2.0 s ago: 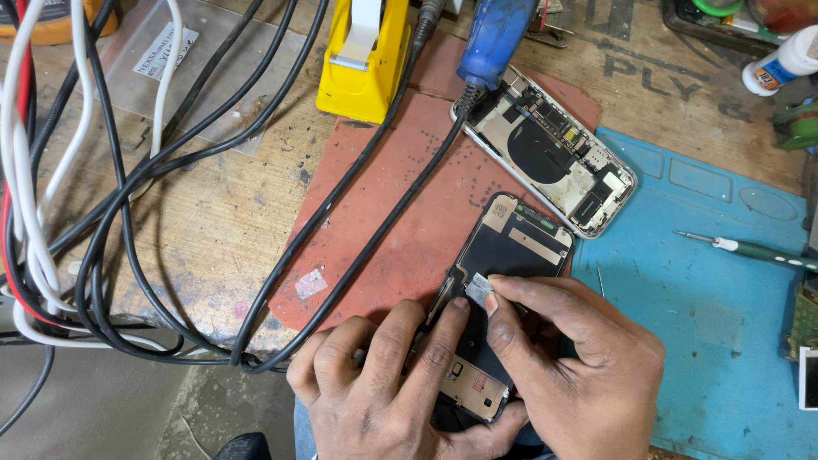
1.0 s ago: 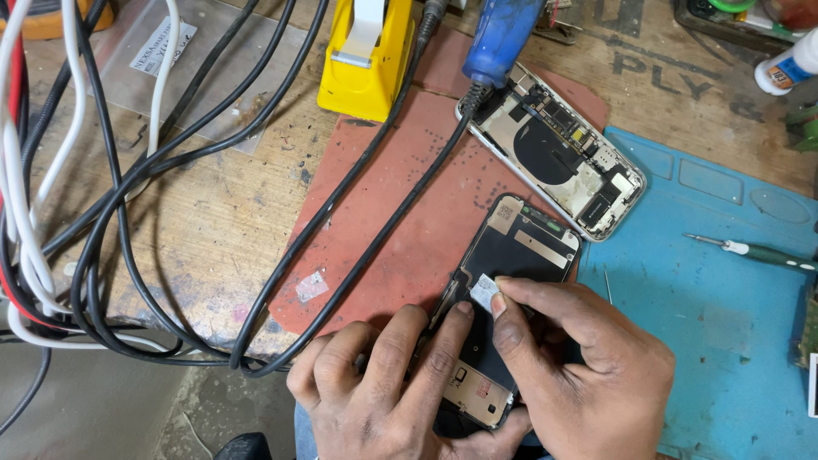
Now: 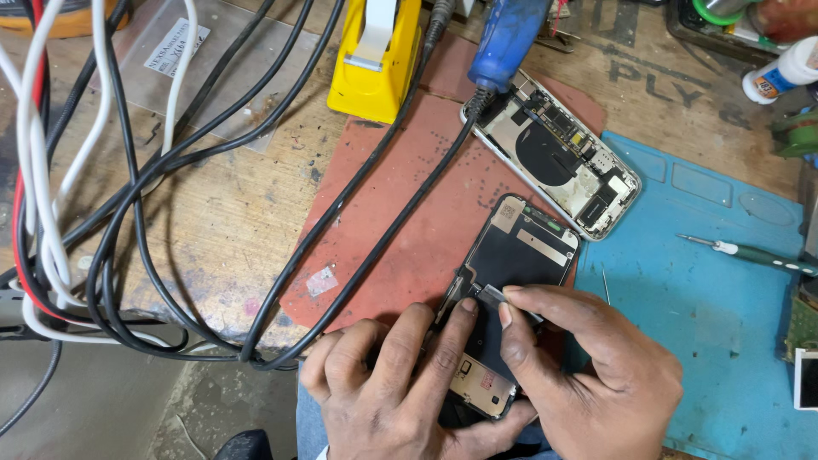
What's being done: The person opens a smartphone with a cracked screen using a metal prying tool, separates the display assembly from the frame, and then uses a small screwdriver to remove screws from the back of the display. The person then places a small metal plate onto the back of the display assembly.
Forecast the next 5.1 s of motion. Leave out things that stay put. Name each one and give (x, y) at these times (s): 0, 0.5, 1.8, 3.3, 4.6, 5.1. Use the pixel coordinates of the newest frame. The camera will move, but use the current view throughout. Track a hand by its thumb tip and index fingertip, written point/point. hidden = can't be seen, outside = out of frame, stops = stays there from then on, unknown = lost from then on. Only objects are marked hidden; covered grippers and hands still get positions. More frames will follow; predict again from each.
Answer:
left hand: (527, 395)/(459, 305) (528, 398)/(461, 305) (519, 384)/(461, 310) (511, 381)/(462, 305) stops
right hand: (511, 313)/(523, 286) (499, 316)/(509, 285) (496, 316)/(508, 286) stops

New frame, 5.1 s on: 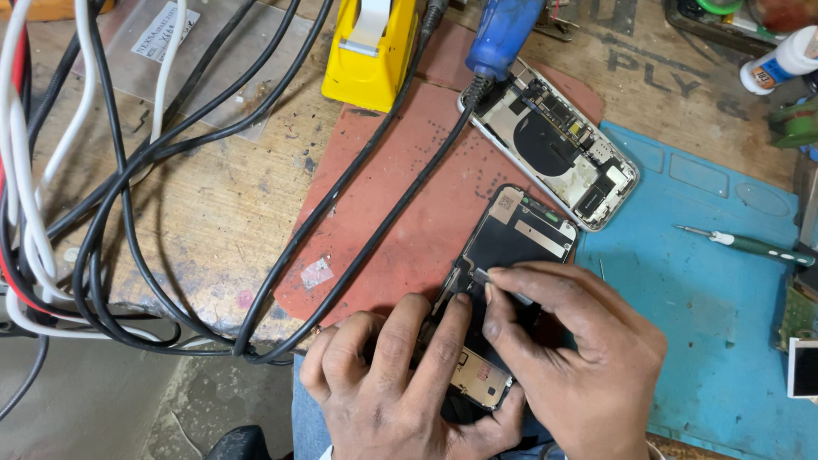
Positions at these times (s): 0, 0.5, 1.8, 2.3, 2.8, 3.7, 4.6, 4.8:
small thin metal blade: (483, 276) (480, 281) (479, 276) (465, 285) (471, 271) (472, 273) (463, 285) (463, 283)
left hand: (507, 373)/(459, 294) (509, 372)/(459, 291) (503, 371)/(457, 293) (509, 370)/(451, 293) (452, 387)/(407, 302) (481, 378)/(428, 296) (496, 371)/(443, 298) (494, 373)/(442, 297)
right hand: (489, 304)/(503, 273) (491, 303)/(505, 271) (491, 303)/(503, 273) (478, 305)/(493, 276) stops

